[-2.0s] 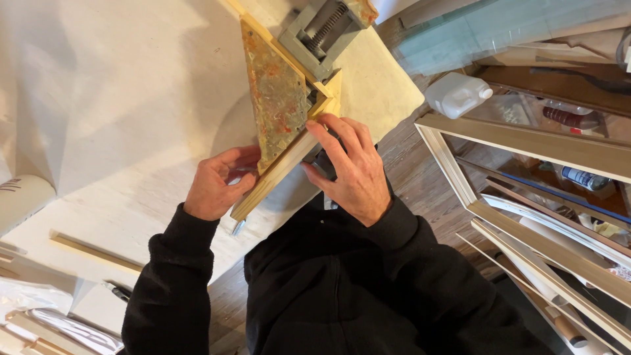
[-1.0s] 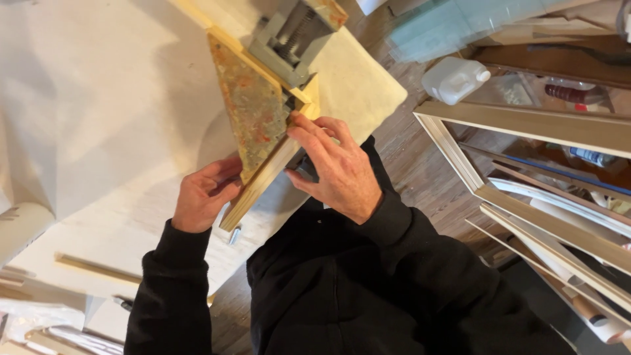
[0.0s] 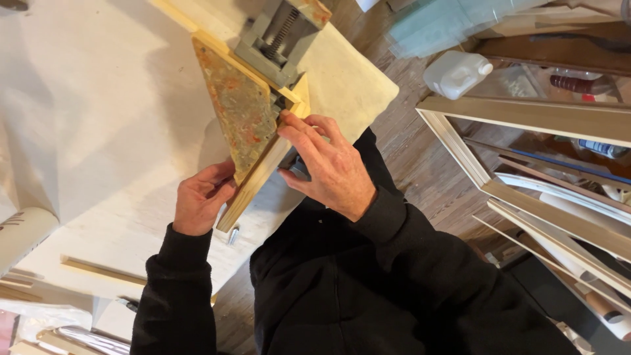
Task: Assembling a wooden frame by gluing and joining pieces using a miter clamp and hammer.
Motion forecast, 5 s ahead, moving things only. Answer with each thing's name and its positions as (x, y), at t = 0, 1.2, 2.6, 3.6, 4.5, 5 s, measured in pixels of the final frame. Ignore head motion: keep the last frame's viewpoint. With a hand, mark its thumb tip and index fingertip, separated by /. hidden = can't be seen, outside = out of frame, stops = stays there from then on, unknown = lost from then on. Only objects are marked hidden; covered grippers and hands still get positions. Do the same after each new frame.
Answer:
short wooden frame piece: (258, 175) (251, 191) (262, 172) (267, 156) (260, 189) (266, 193)
left hand: (236, 184)/(238, 160) (272, 154)/(285, 108) (274, 150)/(284, 107) (272, 155)/(278, 103) (283, 161)/(270, 115) (282, 170)/(273, 126)
right hand: (286, 172)/(283, 129) (289, 175)/(283, 126) (356, 201)/(361, 179) (344, 194)/(358, 188) (294, 109)/(309, 107) (358, 154)/(371, 145)

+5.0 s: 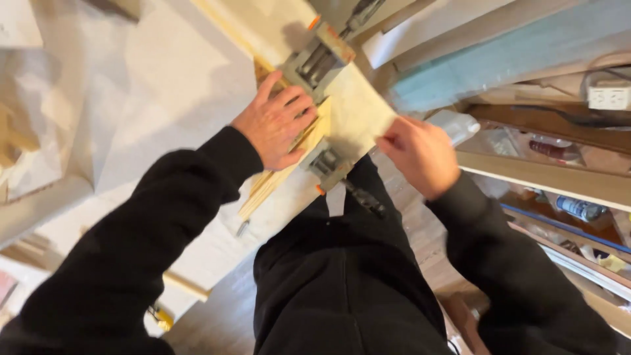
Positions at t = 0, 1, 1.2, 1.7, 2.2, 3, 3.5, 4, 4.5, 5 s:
short wooden frame piece: (281, 172) (305, 143) (261, 150) stops
black clamp screw handle: (368, 202) (351, 197) (346, 185) (344, 193) (339, 197) (328, 206) stops
black clamp screw handle: (365, 11) (365, 11) (365, 11) (345, 3) (356, 1) outside stops
strip of metal V-nails: (243, 228) (243, 228) (243, 228) (243, 228) (243, 228) (271, 235) (266, 243) (260, 251) (240, 235) (226, 224)
single metal V-nail: hidden hidden hidden hidden hidden hidden hidden (268, 241) (270, 198) (299, 89)
left hand: (304, 146)/(306, 107) (308, 143)/(307, 101) (319, 168)/(305, 154) (355, 178)/(360, 193) (341, 179)/(330, 185) (268, 244)/(266, 234) (271, 247)/(274, 237) (268, 248)/(270, 241) (253, 208)/(245, 206) (243, 218)/(232, 213)
right hand: (372, 144)/(384, 139) (346, 195)/(357, 190) (395, 77)/(392, 34) (352, 16)/outside (362, 24)/outside (267, 239)/(244, 241) (268, 244)/(252, 248) (274, 240)/(259, 238) (267, 192)/(270, 191) (305, 88)/(299, 84)

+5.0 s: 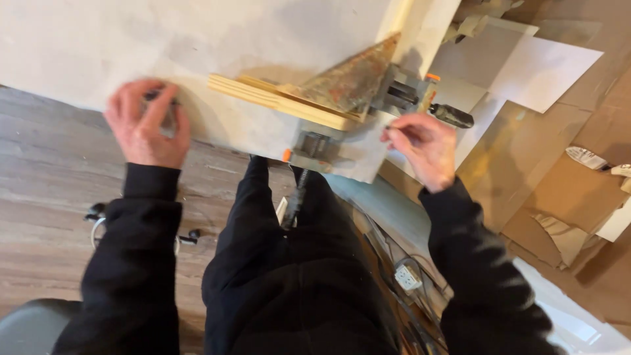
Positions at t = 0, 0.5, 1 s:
strip of metal V-nails: (160, 98) (202, 109) (202, 109)
single metal V-nail: (387, 128) (364, 111) hidden
left hand: (175, 109)/(176, 93) (355, 125)/(357, 117) (367, 127)/(367, 121)
right hand: (392, 135)/(393, 128) (369, 115)/(369, 107) (402, 99)/(401, 99)

